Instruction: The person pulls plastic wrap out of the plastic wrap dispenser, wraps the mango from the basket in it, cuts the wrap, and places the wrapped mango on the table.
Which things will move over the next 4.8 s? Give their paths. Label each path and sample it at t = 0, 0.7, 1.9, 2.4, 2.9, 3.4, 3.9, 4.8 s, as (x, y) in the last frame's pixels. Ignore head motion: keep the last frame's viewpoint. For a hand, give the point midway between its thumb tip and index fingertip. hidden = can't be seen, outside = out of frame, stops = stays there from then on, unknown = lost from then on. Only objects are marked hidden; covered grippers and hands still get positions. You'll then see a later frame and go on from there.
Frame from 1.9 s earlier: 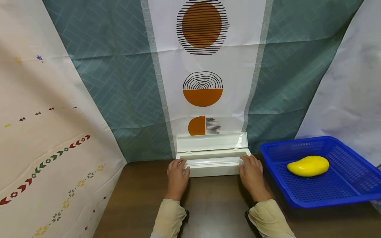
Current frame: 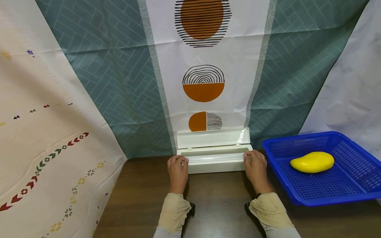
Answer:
left hand: (185, 160) (186, 159) (185, 157) (183, 156) (183, 160) (182, 156) (181, 153) (181, 151)
right hand: (244, 155) (244, 154) (247, 151) (247, 150) (248, 149) (249, 148) (251, 147) (254, 145)

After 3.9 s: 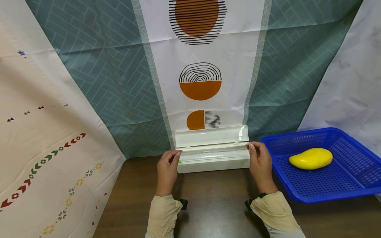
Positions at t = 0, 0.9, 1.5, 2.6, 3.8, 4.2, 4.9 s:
clear plastic wrap: (214, 152) (215, 151) (215, 151) (216, 150) (216, 153) (217, 153) (218, 159)
left hand: (179, 152) (178, 151) (179, 150) (177, 151) (175, 156) (174, 156) (174, 164)
right hand: (249, 145) (252, 143) (255, 142) (259, 141) (265, 147) (267, 147) (270, 155)

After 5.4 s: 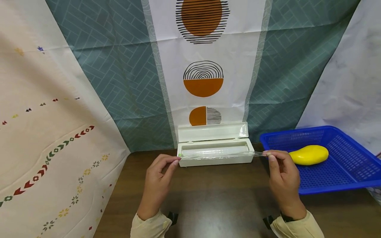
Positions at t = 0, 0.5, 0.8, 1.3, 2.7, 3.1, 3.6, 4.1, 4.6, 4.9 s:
clear plastic wrap: (220, 155) (220, 163) (221, 168) (222, 176) (220, 184) stops
left hand: (177, 161) (179, 175) (180, 183) (183, 197) (187, 214) (183, 214) (180, 214) (182, 219) (184, 221) (185, 221)
right hand: (269, 156) (270, 168) (270, 177) (270, 189) (261, 209) (265, 213) (266, 215) (258, 219) (254, 219) (253, 220)

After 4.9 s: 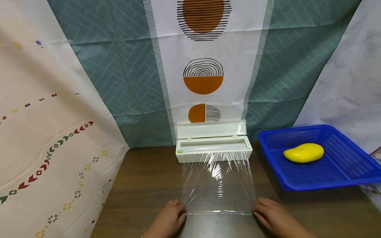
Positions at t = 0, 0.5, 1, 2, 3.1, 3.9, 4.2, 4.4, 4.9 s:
left hand: (184, 216) (184, 216) (183, 218) (180, 220) (189, 197) (196, 174) stops
right hand: (250, 215) (251, 217) (254, 221) (257, 225) (261, 202) (270, 186) (274, 181) (275, 179) (282, 168)

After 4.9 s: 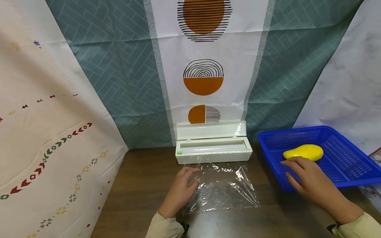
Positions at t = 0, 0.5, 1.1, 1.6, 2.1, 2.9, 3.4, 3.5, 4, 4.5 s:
yellow mango: (304, 153) (304, 153) (304, 153) (304, 153) (298, 154) (298, 156) (296, 154) (295, 154) (296, 151) (291, 150)
left hand: (198, 176) (197, 174) (197, 175) (197, 175) (196, 176) (194, 174) (190, 173) (191, 173) (188, 171) (184, 169)
right hand: (283, 170) (294, 162) (293, 154) (293, 150) (292, 149) (289, 148) (291, 153) stops

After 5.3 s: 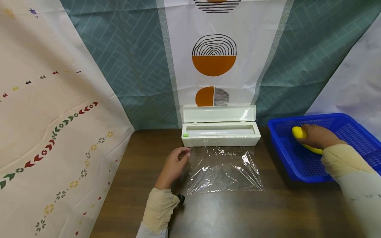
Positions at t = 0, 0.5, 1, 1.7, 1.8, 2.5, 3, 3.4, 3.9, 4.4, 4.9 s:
yellow mango: (304, 138) (302, 136) (299, 133) (291, 129) (289, 129) (280, 134) (265, 142) (251, 148) (240, 152) (231, 154) (227, 153)
left hand: (188, 153) (188, 153) (189, 154) (190, 154) (190, 154) (192, 156) (195, 156) (197, 157) (202, 159) (205, 158) (209, 157)
right hand: (301, 135) (298, 133) (296, 130) (288, 128) (286, 129) (277, 134) (263, 141) (250, 144) (241, 148) (235, 150) (235, 149)

